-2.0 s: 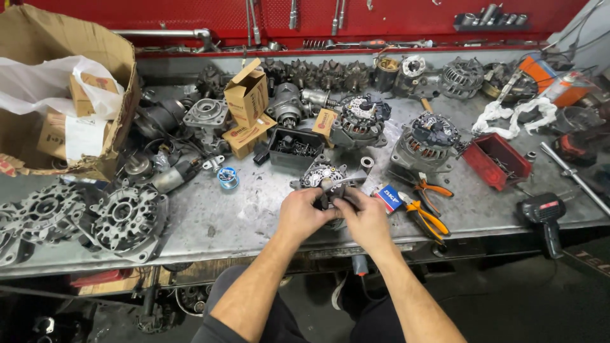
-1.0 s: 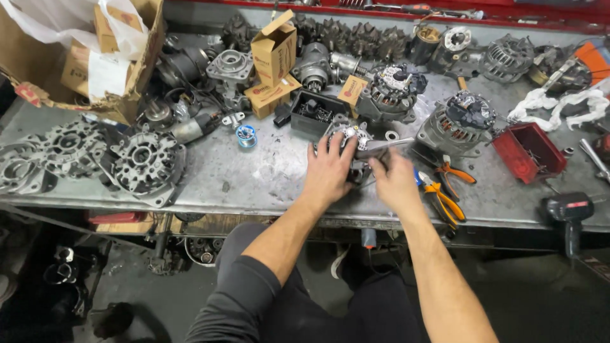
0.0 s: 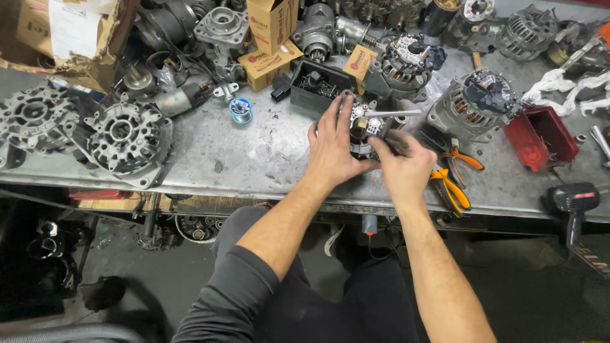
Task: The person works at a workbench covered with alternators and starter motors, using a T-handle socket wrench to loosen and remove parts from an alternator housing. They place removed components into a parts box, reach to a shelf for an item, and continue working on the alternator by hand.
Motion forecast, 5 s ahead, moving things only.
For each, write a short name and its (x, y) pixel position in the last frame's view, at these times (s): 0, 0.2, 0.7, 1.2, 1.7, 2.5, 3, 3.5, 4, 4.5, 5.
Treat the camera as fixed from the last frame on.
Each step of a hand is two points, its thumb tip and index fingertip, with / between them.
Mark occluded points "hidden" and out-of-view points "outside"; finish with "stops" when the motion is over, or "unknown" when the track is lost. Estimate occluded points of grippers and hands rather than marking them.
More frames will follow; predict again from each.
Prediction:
T-handle socket wrench: (389, 120) (396, 123) (438, 103) (368, 119) (364, 117) (417, 124) (405, 125) (398, 128) (404, 140) (405, 140) (400, 141)
open alternator with exposed silver rectifier: (360, 130) (359, 130) (363, 129) (359, 131) (359, 131) (367, 134) (371, 137) (371, 135) (360, 132) stops
left hand: (379, 166)/(345, 96) (379, 168)/(347, 98) (379, 171)/(335, 105) (370, 174)/(337, 110) (368, 173)/(335, 111) (363, 179)/(345, 111) (384, 170)/(355, 103) (389, 165)/(383, 130) (393, 162)/(385, 151) (393, 166)/(388, 151) (393, 168)/(390, 149)
right hand: (374, 139)/(385, 131) (376, 138)/(379, 126) (421, 96)/(413, 106) (369, 130)/(361, 117) (371, 129)/(362, 112) (405, 123)/(405, 110) (390, 143)/(384, 131) (386, 145)/(406, 134) (407, 137)/(422, 120) (424, 143)/(419, 133) (430, 139)/(414, 128)

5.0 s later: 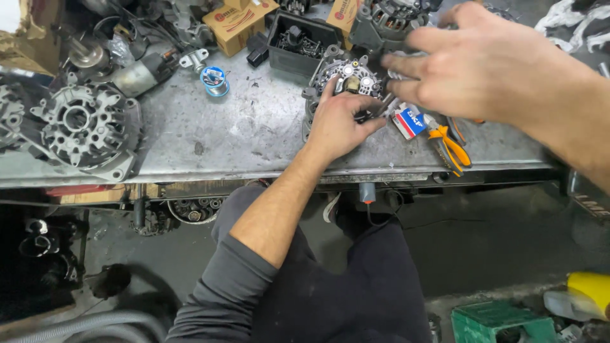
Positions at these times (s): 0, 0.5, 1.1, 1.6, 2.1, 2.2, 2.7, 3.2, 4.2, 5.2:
T-handle socket wrench: (394, 93) (400, 95) (399, 91) (405, 91) (403, 86) (398, 79) (326, 72) (321, 78) (332, 62) (327, 70)
open alternator with exposed silver rectifier: (347, 91) (350, 91) (348, 91) (351, 92) (352, 92) (353, 93) (345, 101) (347, 102) (347, 110) (347, 110)
left hand: (387, 125)/(382, 104) (391, 128)/(383, 107) (393, 125)/(381, 110) (392, 125)/(383, 112) (392, 121)/(386, 106) (384, 111)/(377, 95) (334, 95)/(322, 85) (328, 98)/(316, 90) (333, 98)/(311, 86) (327, 103)/(322, 80)
right hand: (428, 86)/(408, 74) (408, 101)/(396, 73) (407, 71)/(412, 46) (415, 78)/(406, 53) (405, 82)/(436, 77) (405, 72)/(428, 55) (354, 57)/(336, 49) (340, 70)/(327, 61) (325, 77)/(330, 64) (343, 83)/(335, 48)

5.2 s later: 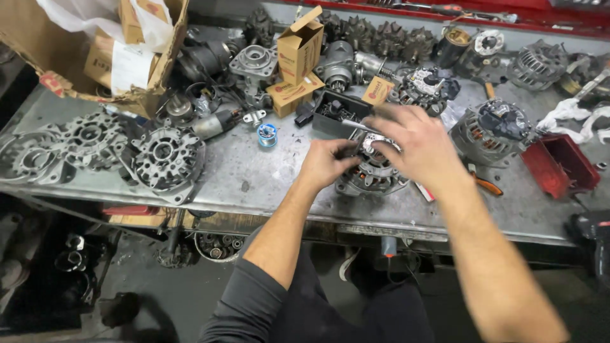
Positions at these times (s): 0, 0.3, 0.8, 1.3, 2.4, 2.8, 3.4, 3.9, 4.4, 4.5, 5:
T-handle socket wrench: (360, 135) (353, 131) (354, 129) (357, 140) (354, 146) (346, 133) (354, 141) (362, 142) (357, 143) (358, 144) (350, 137)
left hand: (357, 161)/(354, 142) (351, 164)/(354, 146) (356, 164)/(350, 149) (358, 165)/(351, 151) (358, 162)/(352, 151) (358, 166)/(351, 153) (361, 163)/(353, 152) (362, 163)/(355, 153) (362, 165)/(353, 152) (364, 173)/(354, 150) (355, 192)/(351, 138)
right hand: (374, 146)/(369, 121) (383, 149)/(359, 140) (374, 143)/(367, 138) (379, 140)/(367, 131) (370, 139)/(370, 132) (365, 136)/(337, 138) (371, 138)/(368, 128) (379, 153)/(364, 123) (378, 146)/(383, 139) (364, 151)/(385, 137) (354, 144)/(374, 124)

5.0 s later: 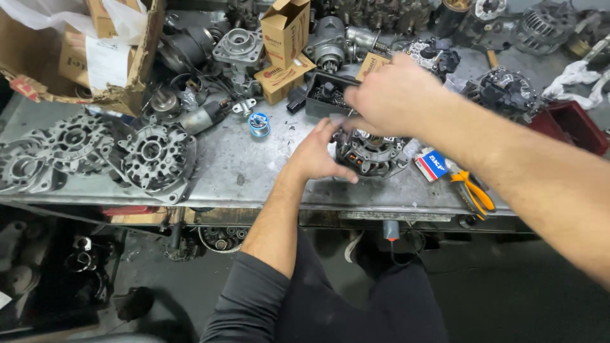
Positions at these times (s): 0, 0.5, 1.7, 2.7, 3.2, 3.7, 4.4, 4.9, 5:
T-handle socket wrench: (347, 122) (352, 119) (352, 115) hidden hidden hidden (371, 99) (401, 123) (403, 135)
open alternator with exposed silver rectifier: (372, 150) (373, 149) (371, 154) hidden hidden hidden (386, 150) (384, 139) (388, 147)
left hand: (355, 178)/(349, 122) (351, 184)/(353, 122) (350, 184)/(353, 123) (190, 218)/(163, 201) unknown
right hand: (351, 128)/(372, 106) (359, 130)/(368, 113) (356, 136)/(381, 121) unknown

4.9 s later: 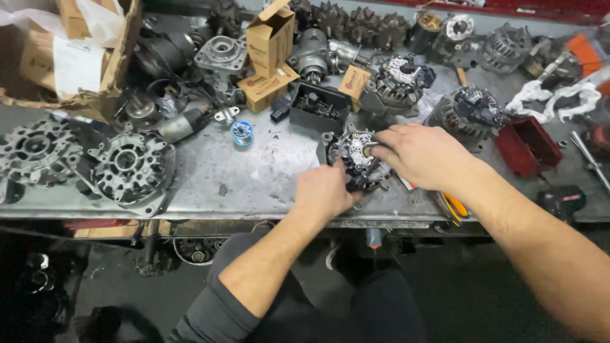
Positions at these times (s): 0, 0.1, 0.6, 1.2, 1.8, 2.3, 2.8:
T-handle socket wrench: (374, 146) (376, 157) (386, 149) (411, 161) (420, 150) (418, 147) (496, 156)
open alternator with exposed silver rectifier: (358, 159) (362, 167) (365, 164) (371, 168) (374, 164) (373, 168) (378, 171)
left hand: (358, 204)/(331, 155) (351, 193)/(337, 159) (359, 200)/(359, 142) (369, 203)/(359, 141) (352, 209)/(358, 142) (352, 208)/(360, 143) (358, 199)/(364, 148)
right hand: (377, 158)/(382, 147) (382, 164)/(381, 149) (374, 146)/(394, 156) (398, 147)/(384, 143) (430, 132)/(421, 126) (408, 151)/(440, 151) (496, 154)/(493, 154)

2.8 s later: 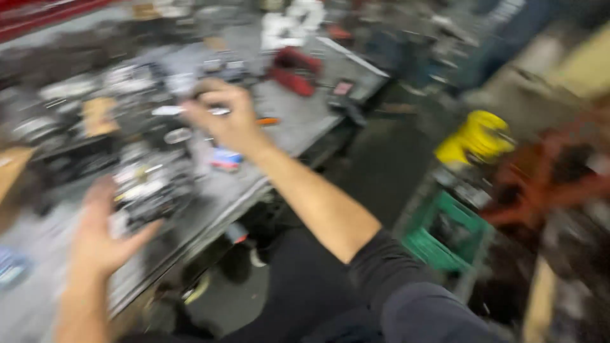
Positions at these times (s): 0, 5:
T-handle socket wrench: (191, 111) (588, 298)
right hand: (185, 110)/(190, 109) (574, 297)/(584, 298)

